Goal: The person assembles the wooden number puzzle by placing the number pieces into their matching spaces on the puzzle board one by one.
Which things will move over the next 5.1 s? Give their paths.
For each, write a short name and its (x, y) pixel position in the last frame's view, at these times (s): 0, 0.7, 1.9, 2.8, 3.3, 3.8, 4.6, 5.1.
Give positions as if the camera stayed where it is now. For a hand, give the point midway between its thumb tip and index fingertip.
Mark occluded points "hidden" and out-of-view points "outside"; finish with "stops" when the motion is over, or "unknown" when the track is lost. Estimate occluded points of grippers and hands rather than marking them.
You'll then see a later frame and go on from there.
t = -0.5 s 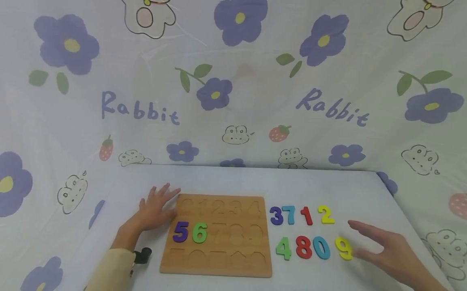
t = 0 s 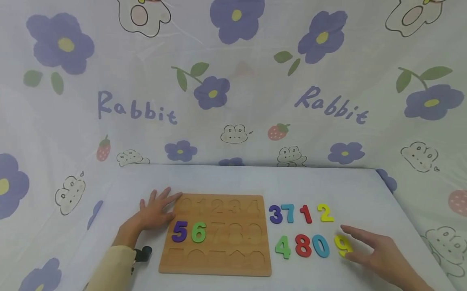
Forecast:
yellow number 9 piece: (343, 246) (343, 246) (313, 221) (262, 222) (255, 231) stops
right hand: (334, 233) (335, 237) (309, 214) (263, 215) (256, 222) (255, 225) (272, 216) (305, 223)

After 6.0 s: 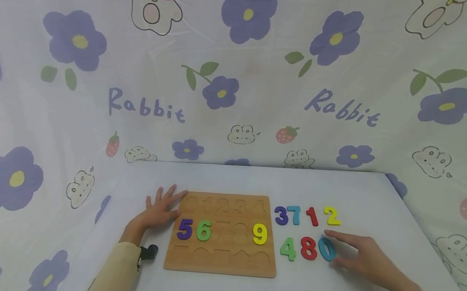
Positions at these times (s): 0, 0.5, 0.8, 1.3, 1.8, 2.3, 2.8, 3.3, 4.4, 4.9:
blue number 0 piece: (327, 249) (326, 249) (326, 248) (328, 236) (301, 212) (255, 184) (213, 179) (197, 191) (191, 203) (191, 204)
right hand: (321, 238) (320, 239) (320, 238) (324, 227) (300, 203) (259, 179) (219, 174) (203, 184) (196, 195) (212, 190)

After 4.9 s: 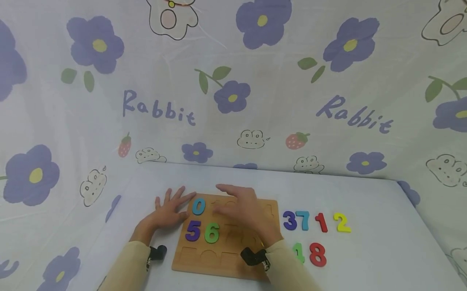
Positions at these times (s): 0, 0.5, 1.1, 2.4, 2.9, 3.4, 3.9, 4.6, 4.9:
red number 8 piece: (317, 255) (317, 255) (317, 255) (317, 255) (318, 254) (321, 245) (309, 236) (276, 221) (262, 223)
right hand: (220, 192) (255, 200) (296, 229) (312, 245) (314, 245) (317, 236) (306, 226) (277, 211) (264, 213)

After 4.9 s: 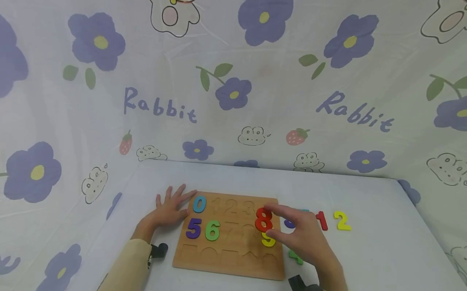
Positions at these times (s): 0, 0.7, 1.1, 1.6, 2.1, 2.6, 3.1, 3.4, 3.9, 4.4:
red number 8 piece: (263, 220) (251, 230) (249, 234) stops
right hand: (264, 211) (253, 221) (250, 224) (249, 224) (276, 212) (293, 223) (298, 235) (295, 239) stops

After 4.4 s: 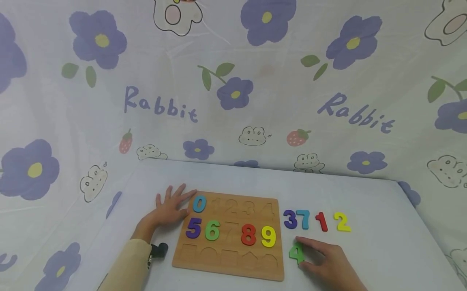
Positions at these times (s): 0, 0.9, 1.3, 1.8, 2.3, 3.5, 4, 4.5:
green number 4 piece: (296, 252) (293, 214) (282, 202) (274, 205) (270, 210) stops
right hand: (293, 242) (293, 206) (283, 197) (275, 199) (270, 203) (273, 200) (299, 198) (332, 205)

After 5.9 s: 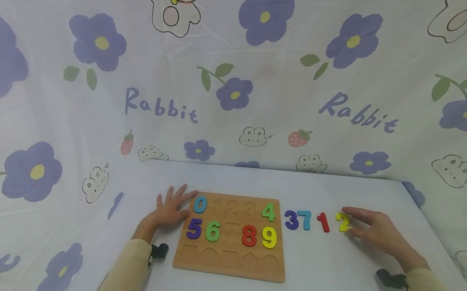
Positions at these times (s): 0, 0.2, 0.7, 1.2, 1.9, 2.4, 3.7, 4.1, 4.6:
yellow number 2 piece: (344, 221) (344, 222) (343, 219) (327, 211) (285, 192) (253, 188) (233, 206) stops
right hand: (336, 214) (336, 214) (336, 211) (323, 203) (286, 187) (257, 183) (236, 198) stops

